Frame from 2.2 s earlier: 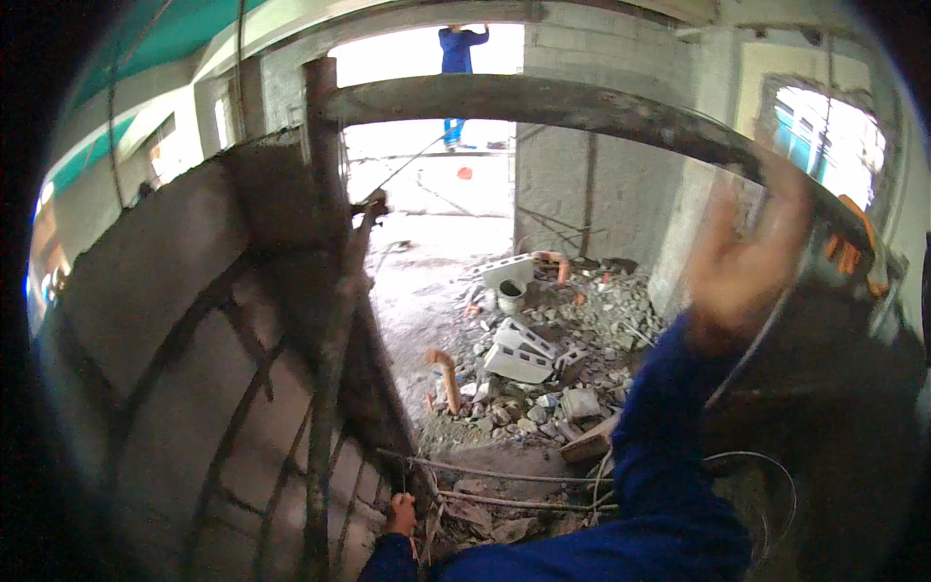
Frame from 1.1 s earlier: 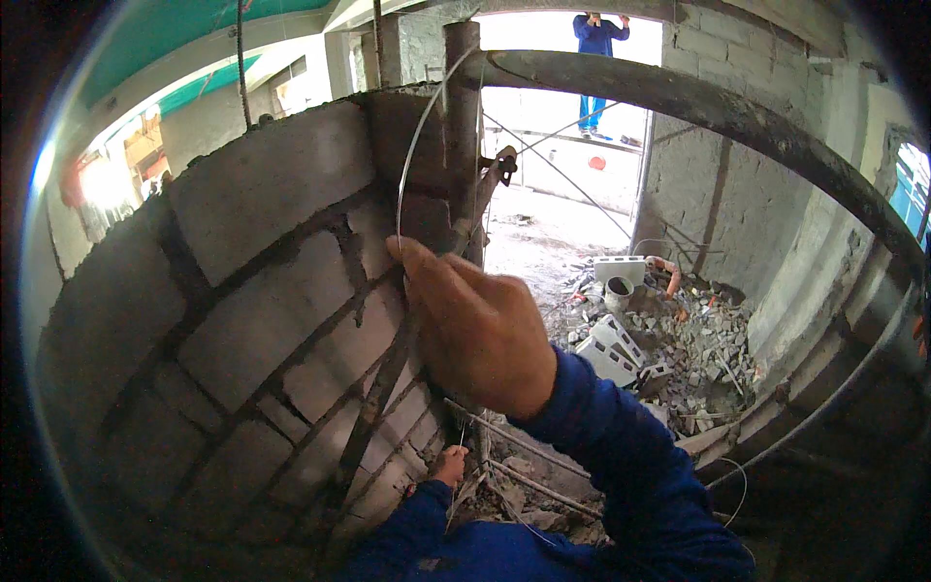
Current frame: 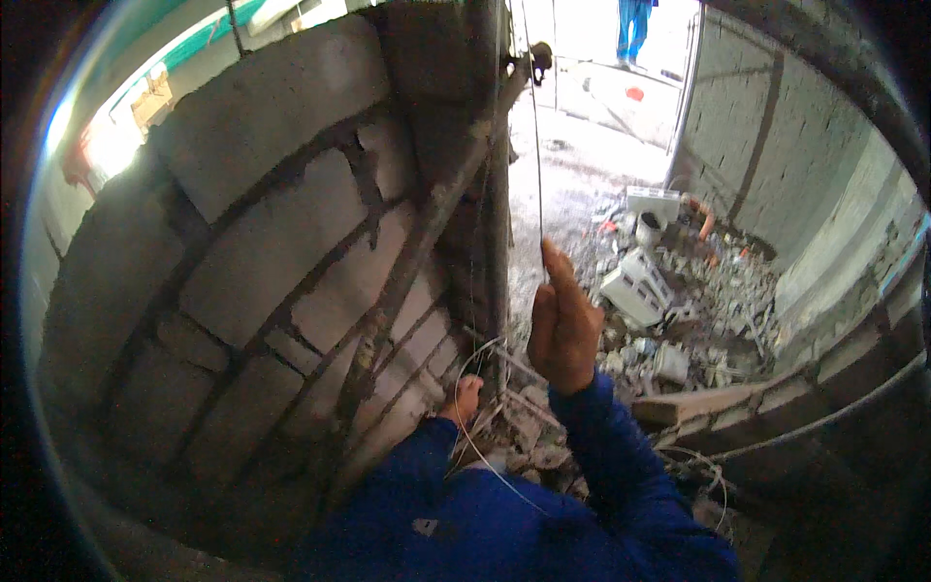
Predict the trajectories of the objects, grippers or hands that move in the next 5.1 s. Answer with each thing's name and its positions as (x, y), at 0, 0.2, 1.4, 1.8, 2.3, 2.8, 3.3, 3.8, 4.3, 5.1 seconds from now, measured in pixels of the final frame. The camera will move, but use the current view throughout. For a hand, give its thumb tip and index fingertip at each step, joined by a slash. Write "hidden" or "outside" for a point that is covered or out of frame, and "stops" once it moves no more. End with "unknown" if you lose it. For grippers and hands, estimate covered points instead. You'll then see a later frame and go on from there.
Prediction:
thin metal tie wire: (541, 233) (547, 229) (479, 447) (472, 439) (525, 336) (523, 256) (768, 263) (724, 95) (705, 92) (778, 115)
left hand: (477, 383)/(479, 387) (474, 379)/(474, 384) (473, 395)/(474, 412) (474, 404)/(475, 420) (477, 407)/(482, 422) (480, 418)/(483, 429) (477, 412)/(484, 424) (492, 412)/(497, 413) (497, 407)/(500, 408) (476, 413)/(475, 407)
right hand: (548, 288)/(551, 244) (556, 273)/(557, 238) (579, 279)/(582, 251) (536, 373)/(573, 354) (478, 346)/(475, 334) (478, 307)/(479, 296) (519, 300)/(534, 282) (564, 141)/(638, 76) (580, 122)/(588, 104) (497, 311)/(503, 283)

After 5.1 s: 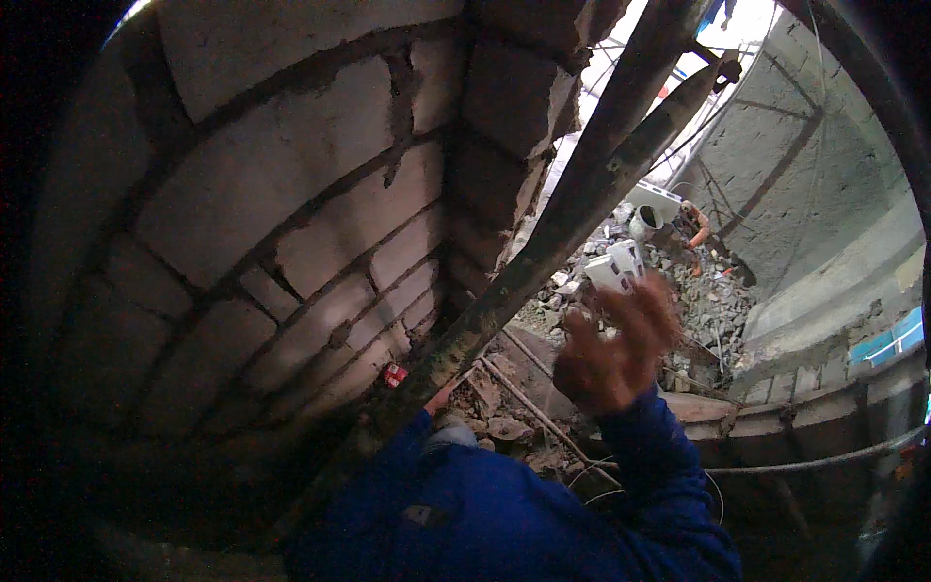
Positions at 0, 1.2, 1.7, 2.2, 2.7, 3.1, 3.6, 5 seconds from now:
thin metal tie wire: (819, 175) (716, 229) (689, 250) (858, 208) (820, 186) (783, 149) (790, 117) (648, 415)
left hand: (448, 377)/(447, 370) (459, 352)/(457, 360) (462, 355)/(459, 349) (457, 359)/(455, 361) (446, 364)/(446, 368) (448, 381)/(447, 386) (447, 370)/(442, 370) (486, 281)/(477, 254)
right hand: (590, 318)/(612, 291) (643, 143)/(618, 135) (634, 148)/(621, 154) (621, 158)/(603, 167) (599, 186)/(588, 176) (846, 192)/(796, 121) (853, 205)/(803, 138) (724, 219)/(715, 183)

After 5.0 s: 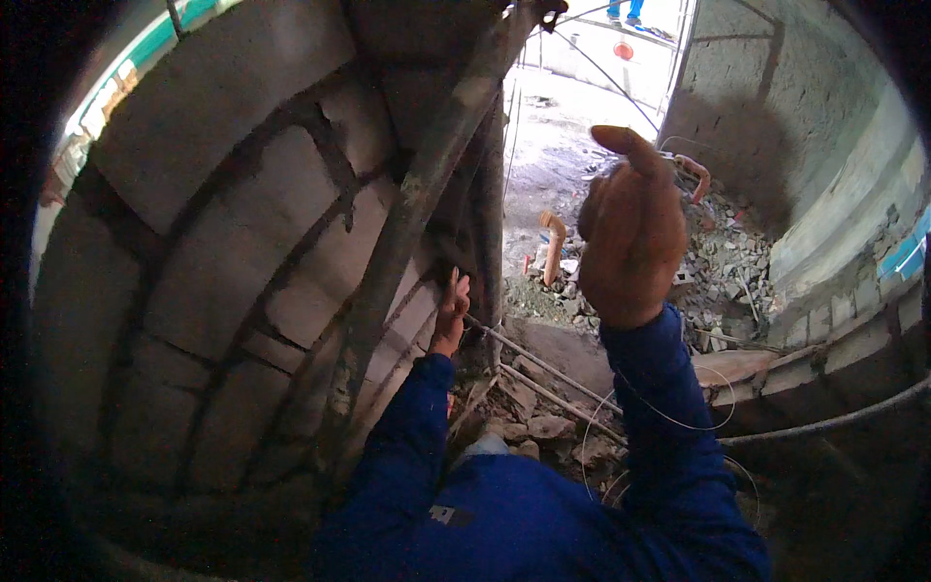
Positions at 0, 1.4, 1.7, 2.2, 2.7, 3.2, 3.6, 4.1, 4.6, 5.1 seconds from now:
thin metal tie wire: (640, 400) (578, 124) (563, 120) (571, 117) (588, 133) (587, 138) (584, 142) (584, 146) (574, 148) (575, 156)
left hand: (464, 294)/(457, 268) (462, 238)/(467, 224) (494, 196)/(494, 193) (509, 134)/(519, 147) (498, 105)/(518, 124) (502, 98)/(519, 121) (420, 102)/(423, 97) (505, 208)/(486, 167) (517, 136)/(516, 109) (432, 28)/(453, 32)
right hand: (624, 171)/(605, 132) (589, 172)/(578, 136) (588, 171)/(576, 133) (590, 170)/(576, 130) (611, 214)/(600, 152) (600, 211)/(604, 153) (590, 216)/(592, 164) (594, 218)/(598, 164) (579, 215)/(584, 166) (587, 230)/(588, 179)

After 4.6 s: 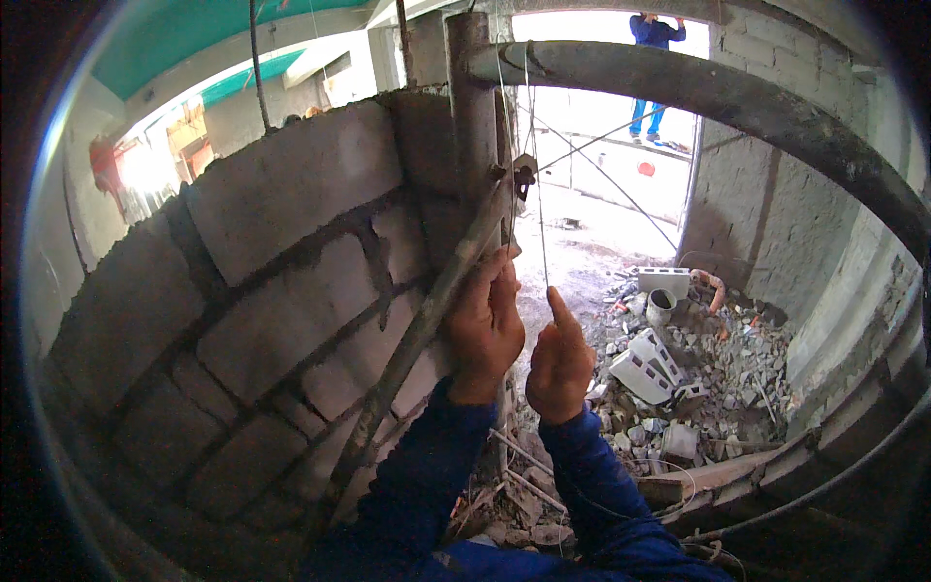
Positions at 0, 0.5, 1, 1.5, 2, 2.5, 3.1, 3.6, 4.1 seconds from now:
thin metal tie wire: (547, 279) (547, 285) (578, 273) (516, 218) (621, 312) (623, 297) (642, 290) (661, 301) (661, 347)
left hand: (505, 272)/(507, 251) (457, 180)/(474, 181) (523, 97)/(541, 131) (523, 100)/(531, 128) (515, 143)/(514, 170) (468, 213)/(467, 237) (478, 351)/(479, 362) (460, 395)/(464, 405) (477, 442)/(481, 447)
right hand: (551, 330)/(555, 293) (554, 341)/(556, 302) (578, 338)/(584, 305) (578, 341)/(586, 305) (600, 359)/(613, 316) (601, 336)/(615, 300) (594, 331)/(604, 294) (594, 332)/(606, 292) (594, 334)/(590, 301)

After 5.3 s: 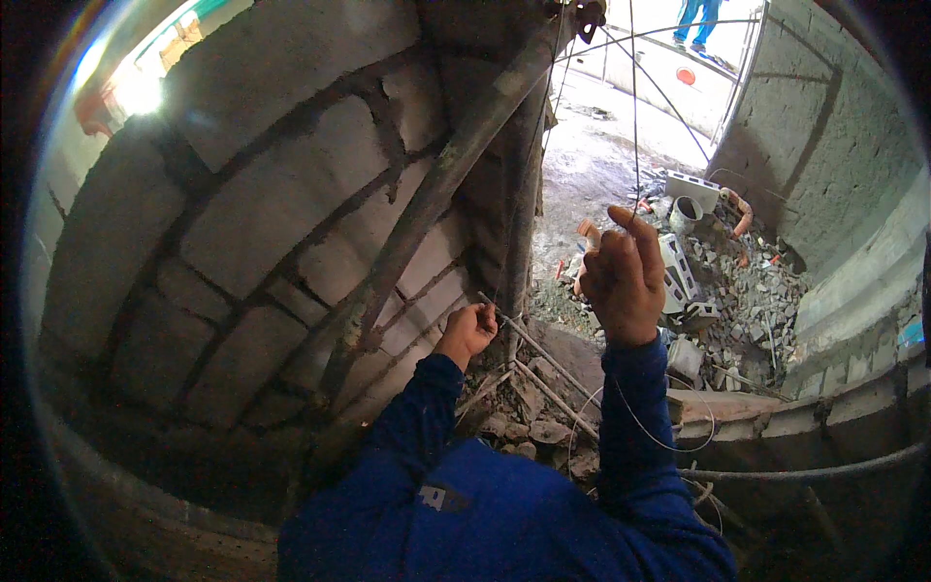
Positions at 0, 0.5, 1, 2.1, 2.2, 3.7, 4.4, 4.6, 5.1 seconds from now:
thin metal tie wire: (636, 207) (614, 249) (544, 278) (555, 423) (558, 438) (518, 512) (558, 518) (571, 536) (579, 551)
left hand: (479, 305)/(487, 303) (491, 292)/(495, 289) (494, 277)/(503, 275) (586, 407)/(599, 377) (615, 424)/(636, 388) (542, 486)/(553, 477) (568, 506)/(571, 493) (579, 520)/(581, 505) (586, 536)/(588, 518)
right hand: (623, 236)/(607, 210) (610, 283)/(588, 260) (561, 300)/(544, 291) (559, 357)/(547, 374) (563, 370)/(550, 381) outside outside outside outside/(519, 579)

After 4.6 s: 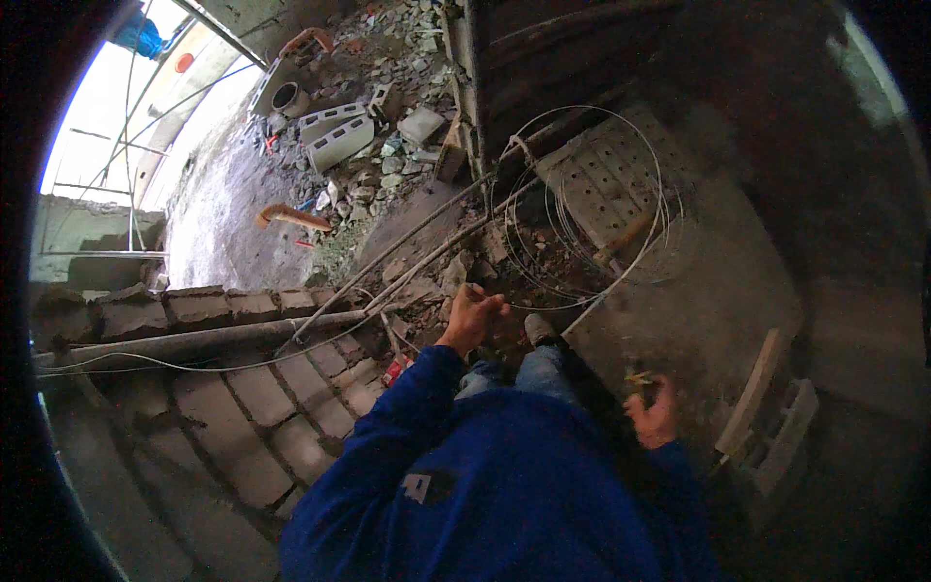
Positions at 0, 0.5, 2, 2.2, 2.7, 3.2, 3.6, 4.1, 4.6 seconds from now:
thin metal tie wire: (516, 307) (530, 305) (492, 261) (485, 267) (484, 248) (505, 263) (495, 245) (486, 234) (498, 235)
yellow-handled tin snips: (640, 386) (558, 355) (564, 287) (552, 281) (543, 275) (557, 326) (540, 334) (534, 327) (513, 337)
left hand: (498, 297)/(482, 291) (513, 296)/(495, 290) (517, 301)/(507, 299) (506, 295)/(494, 293) (500, 286)/(493, 288) (505, 278)/(498, 282) (514, 259)/(501, 264) (510, 259)/(497, 262) (496, 259)/(489, 258)
right hand: (636, 396)/(645, 379) (549, 389)/(552, 369) (530, 324)/(548, 316) (524, 315)/(537, 318) (530, 336)/(540, 302) (540, 366)/(542, 328) (531, 371)/(546, 333) (524, 355)/(532, 329) (508, 351)/(517, 320)

